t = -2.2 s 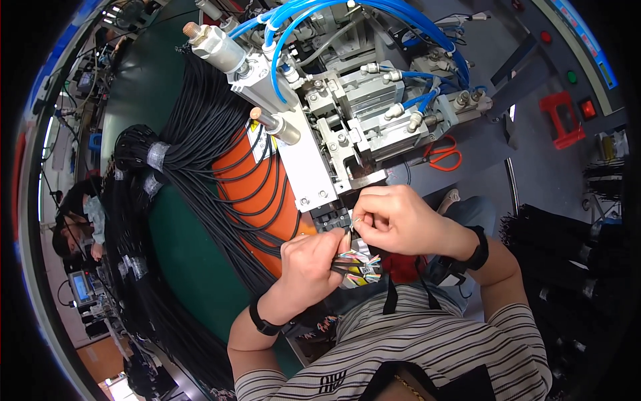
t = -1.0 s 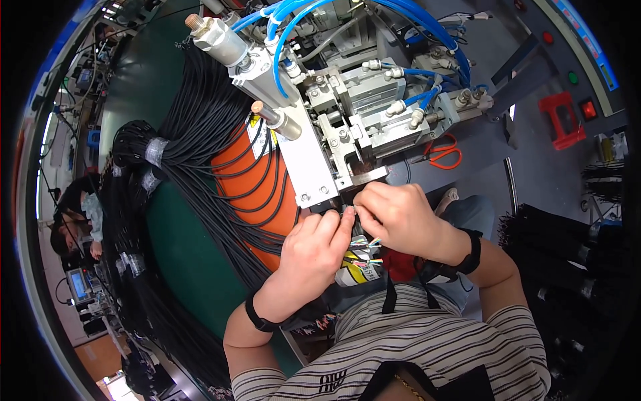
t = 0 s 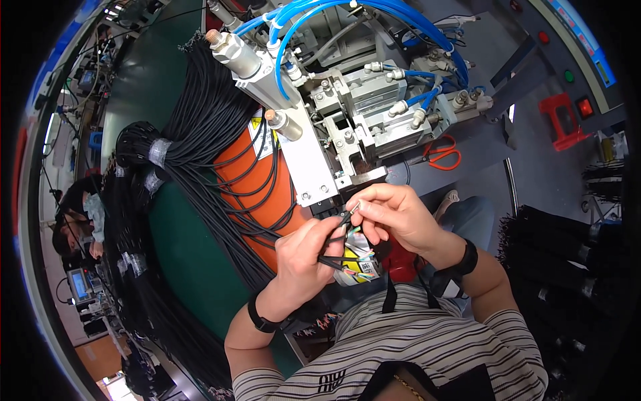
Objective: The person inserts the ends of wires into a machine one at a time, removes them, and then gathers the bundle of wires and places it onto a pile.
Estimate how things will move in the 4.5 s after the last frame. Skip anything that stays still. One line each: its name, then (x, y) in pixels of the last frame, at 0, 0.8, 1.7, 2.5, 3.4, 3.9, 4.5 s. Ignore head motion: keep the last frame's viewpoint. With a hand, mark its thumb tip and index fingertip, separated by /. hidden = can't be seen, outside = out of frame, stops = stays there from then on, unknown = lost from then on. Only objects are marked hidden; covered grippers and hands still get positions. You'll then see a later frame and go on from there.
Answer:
small bunch of black cables with colored wire ends: (333, 247) (337, 247) (324, 231) (343, 251) (355, 254) (355, 253) (351, 250)
left hand: (343, 238)/(338, 223) (349, 239)/(341, 233) (335, 238)/(339, 244) (334, 249)/(344, 215) (339, 247)/(351, 212) (339, 243)/(348, 210) (334, 243)/(346, 212)
right hand: (357, 216)/(345, 206) (360, 223)/(348, 209) (356, 228)/(349, 222) (362, 214)/(364, 210) (362, 215)/(362, 208) stops

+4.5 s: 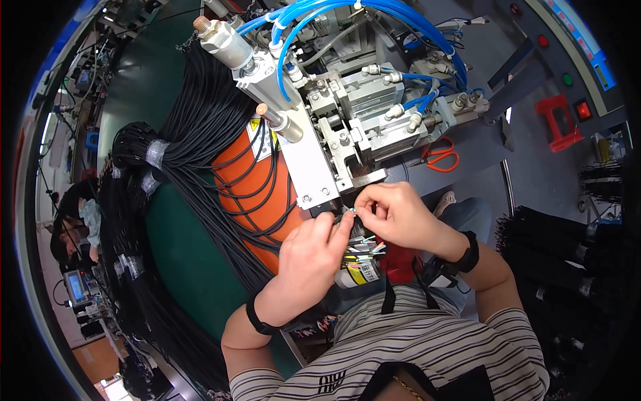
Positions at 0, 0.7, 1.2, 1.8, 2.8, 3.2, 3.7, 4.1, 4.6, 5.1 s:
small bunch of black cables with colored wire ends: (351, 253) (331, 255) (336, 251) (336, 252) (332, 248) (345, 252) (355, 252) (344, 248) (324, 255) (330, 253)
left hand: (333, 246)/(344, 215) (344, 242)/(338, 228) (345, 239)/(344, 227) (347, 244)/(343, 236) (341, 254)/(341, 249) (332, 254)/(347, 217) (340, 246)/(349, 212) (328, 246)/(340, 218) (331, 246)/(331, 229) (345, 236)/(347, 226)
right hand: (360, 216)/(359, 207) (361, 225)/(349, 217) (363, 223)/(353, 223) (354, 226)/(344, 208) (357, 229)/(359, 225) (362, 219)/(365, 215) (361, 215)/(361, 207) (357, 211)/(362, 207) (351, 236)/(344, 223) (357, 229)/(348, 227)

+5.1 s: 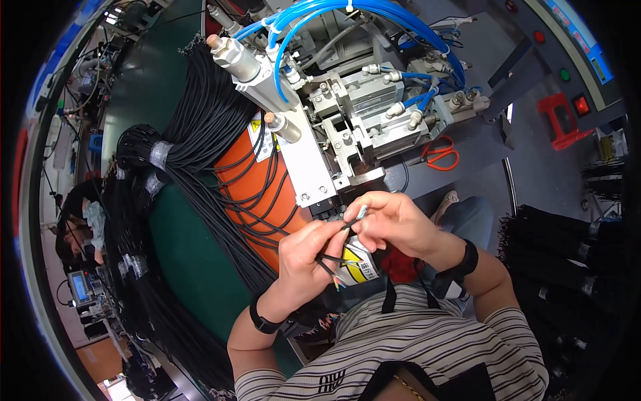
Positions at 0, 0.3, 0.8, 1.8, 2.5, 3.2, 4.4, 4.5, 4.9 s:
small bunch of black cables with colored wire ends: (330, 251) (333, 251) (336, 257) (325, 243) (325, 241) (328, 245) (352, 253) (354, 253) (328, 256)
left hand: (346, 234)/(347, 223) (349, 235)/(350, 224) (347, 241)/(342, 239) (341, 239)/(339, 242) (338, 242)/(334, 249) (343, 242)/(339, 242) (336, 247)/(349, 214) (339, 245)/(349, 211) (323, 246)/(329, 215)
right hand: (357, 227)/(348, 224) (362, 221)/(355, 220) (349, 235)/(343, 222) (357, 222)/(344, 219) (357, 224)/(347, 224) (357, 227)/(357, 225) (360, 215)/(361, 209) (363, 214)/(364, 207) (358, 209)/(362, 206)

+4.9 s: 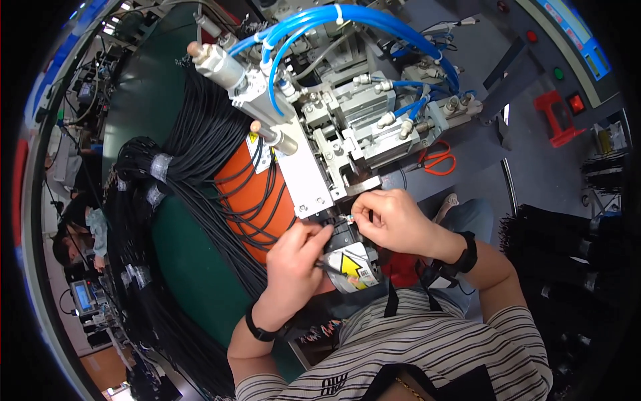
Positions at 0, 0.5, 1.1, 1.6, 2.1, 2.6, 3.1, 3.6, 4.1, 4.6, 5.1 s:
small bunch of black cables with colored wire ends: (329, 265) (321, 253) (328, 248) (326, 250) (329, 251) (330, 255) (337, 254) (346, 253) (346, 247) (335, 261) (356, 240)
left hand: (324, 254)/(328, 224) (328, 246)/(324, 236) (341, 238)/(340, 231) (343, 238)/(341, 231) (342, 239)/(341, 236) (345, 250)/(344, 245) (334, 253)/(340, 221) (339, 252)/(348, 220) (342, 247)/(343, 221) (323, 241)/(316, 226) (350, 254)/(348, 243)
right hand: (357, 217)/(360, 214) (349, 247)/(340, 235) (363, 211)/(348, 213) (356, 230)/(343, 222) (352, 230)/(340, 217) (354, 234)/(350, 230) (358, 226)/(362, 221) (362, 222)/(364, 216) (361, 214)/(360, 212) (374, 222)/(374, 219) (371, 236)/(366, 230)

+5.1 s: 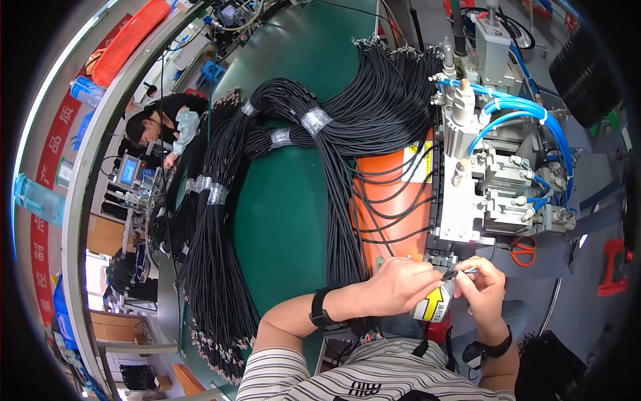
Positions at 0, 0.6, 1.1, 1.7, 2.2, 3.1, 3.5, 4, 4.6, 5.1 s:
small bunch of black cables with colored wire ends: (446, 275) (456, 265) (448, 260) (447, 260) (448, 264) (446, 263) (444, 271) (440, 256) stops
left hand: (435, 284)/(440, 273) (447, 271)/(451, 262) (444, 265)/(446, 258) (442, 266)/(444, 260) (442, 271)/(450, 267) (441, 268)/(443, 263) (437, 276)/(447, 268) (424, 272)/(441, 256) (425, 279)/(447, 260) (425, 281)/(446, 260)
right hand: (456, 278)/(457, 271) (462, 266)/(459, 260) (454, 260)/(449, 253) (456, 261)/(450, 250) (450, 261)/(444, 253) (457, 268)/(446, 257) (451, 269)/(451, 266) (452, 267)/(456, 265) (450, 267)/(457, 269) (451, 269)/(455, 263)

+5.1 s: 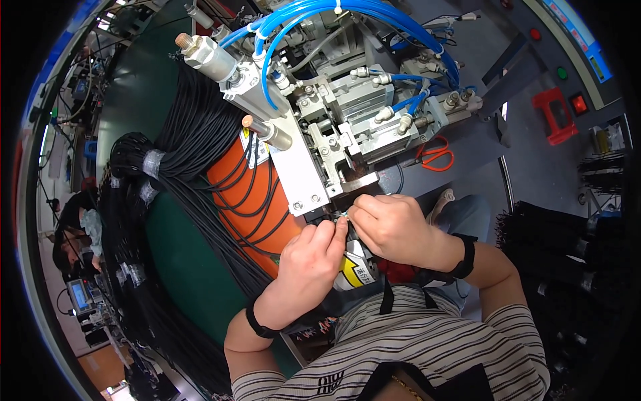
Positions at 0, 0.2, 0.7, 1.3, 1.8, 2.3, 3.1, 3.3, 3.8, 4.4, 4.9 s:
bundle of black cables with metal connectors: (200, 115) (200, 115) (200, 115) (200, 115) (234, 78) (248, 77) (174, 91) (187, 105) (193, 108) stops
bundle of black cables with stripped ends: (220, 242) (220, 242) (220, 242) (220, 242) (220, 242) (220, 242) (220, 242) (220, 242) (220, 242) (246, 257) (264, 255)
left hand: (334, 249)/(343, 218) (336, 247)/(343, 218) (325, 245)/(330, 220) (207, 111)/(210, 100) (269, 36)/(242, 43) (270, 43)/(239, 33) (132, 65)/(107, 77) (143, 85)/(125, 95) (159, 178)/(140, 177) (233, 234)/(231, 212) (320, 260)/(323, 241)
right hand: (356, 222)/(355, 214) (356, 222)/(355, 213) (352, 213)/(356, 208) (311, 280)/(316, 271) (314, 288)/(313, 280) (316, 290)/(314, 280) (316, 284)/(316, 275) (316, 285)/(315, 277) (310, 272)/(298, 250) (250, 271)/(248, 258) (365, 277)/(347, 275)

